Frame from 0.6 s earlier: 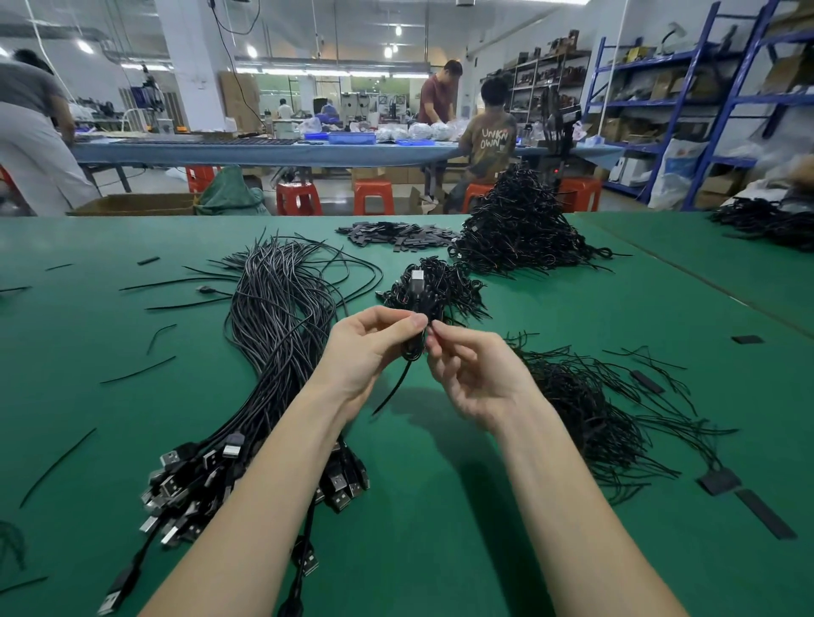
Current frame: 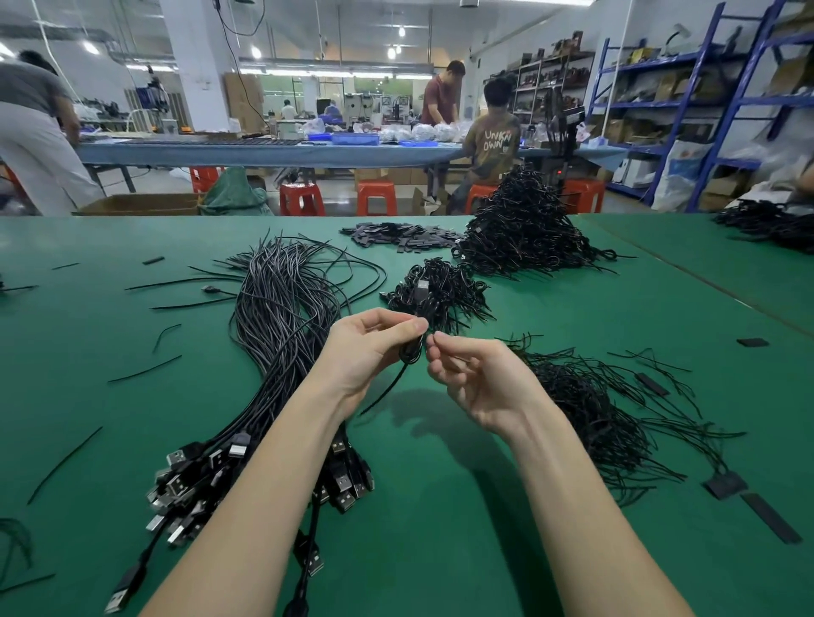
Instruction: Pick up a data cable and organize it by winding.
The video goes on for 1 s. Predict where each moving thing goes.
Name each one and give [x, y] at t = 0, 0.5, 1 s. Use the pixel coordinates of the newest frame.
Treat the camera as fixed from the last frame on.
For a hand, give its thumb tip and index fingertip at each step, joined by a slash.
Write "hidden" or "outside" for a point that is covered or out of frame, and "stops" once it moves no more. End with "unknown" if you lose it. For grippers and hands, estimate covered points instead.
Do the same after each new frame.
coiled black USB cable: [417, 328] [412, 337] [437, 291]
left hand: [426, 327]/[420, 324] [424, 337]/[417, 333] [435, 299]/[433, 292]
right hand: [428, 342]/[426, 343] [425, 342]/[428, 347] [434, 364]/[432, 372]

